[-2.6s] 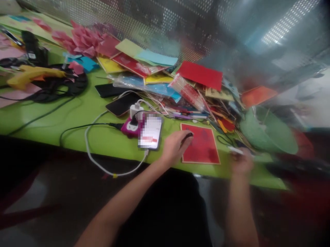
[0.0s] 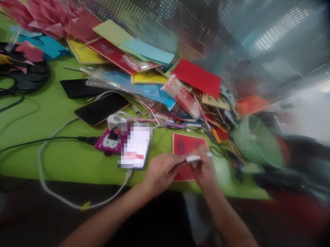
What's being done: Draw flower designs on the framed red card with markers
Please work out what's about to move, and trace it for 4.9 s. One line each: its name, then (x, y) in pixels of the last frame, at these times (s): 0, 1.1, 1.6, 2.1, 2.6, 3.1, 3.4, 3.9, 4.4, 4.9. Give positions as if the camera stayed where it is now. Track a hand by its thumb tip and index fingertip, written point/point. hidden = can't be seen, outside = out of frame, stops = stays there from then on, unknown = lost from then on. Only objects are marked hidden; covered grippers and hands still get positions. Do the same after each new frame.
white marker with black tip: (197, 157) (189, 151) (183, 120) hidden hidden hidden hidden hidden hidden hidden
black marker cap: (181, 162) (173, 155) (168, 117) hidden hidden hidden hidden hidden hidden hidden
left hand: (182, 164)/(187, 161) (175, 155)/(177, 153) (179, 158)/(179, 144) (170, 153)/(170, 147) (173, 152)/(175, 149) (176, 153)/(179, 146) (175, 154)/(178, 146) (171, 153)/(178, 144) (173, 153)/(178, 142) (180, 144)/(182, 131)
right hand: (198, 150)/(200, 161) (196, 143)/(193, 149) (183, 120)/(183, 120) (206, 125)/(204, 122) (216, 138)/(215, 137) (217, 142)/(215, 136) (219, 140)/(216, 134) (196, 127)/(191, 126) (195, 126)/(192, 127) (198, 131)/(194, 129)

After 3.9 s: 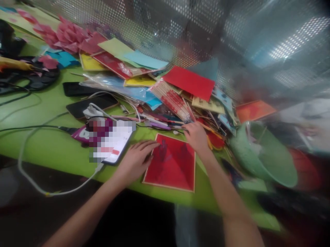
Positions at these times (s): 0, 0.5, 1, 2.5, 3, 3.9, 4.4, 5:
white marker with red end: hidden hidden hidden (185, 146) (214, 138) (185, 150) (183, 154) (192, 132)
left hand: (151, 154)/(160, 145) (152, 153)/(160, 143) (157, 143)/(161, 130) (171, 154)/(164, 153) (165, 148)/(160, 151) (166, 150)/(169, 149) (167, 153)/(168, 155) (165, 150)/(167, 147)
right hand: (185, 130)/(180, 129) (185, 129)/(182, 130) (182, 132)/(180, 131) (183, 141)/(181, 147) (220, 129)/(214, 135) (185, 147)/(182, 148) (182, 151)/(179, 153) (190, 132)/(192, 131)

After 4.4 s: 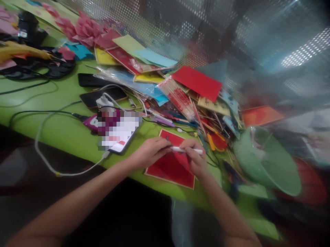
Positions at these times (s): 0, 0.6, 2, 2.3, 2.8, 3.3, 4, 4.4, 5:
white marker with red end: (186, 150) (196, 130) hidden hidden hidden hidden hidden hidden hidden
white marker with teal end: hidden hidden hidden (196, 128) (210, 161) (203, 172) (200, 173) stops
left hand: (170, 148)/(171, 150) (168, 145)/(170, 142) (162, 140)/(164, 140) (151, 152)/(152, 152) (145, 167)/(152, 165) stops
right hand: (185, 147)/(182, 149) (194, 130)/(196, 129) (167, 121)/(167, 119) (193, 133)/(188, 128) (217, 164)/(212, 163) (198, 171)/(196, 168) (195, 172)/(196, 171) stops

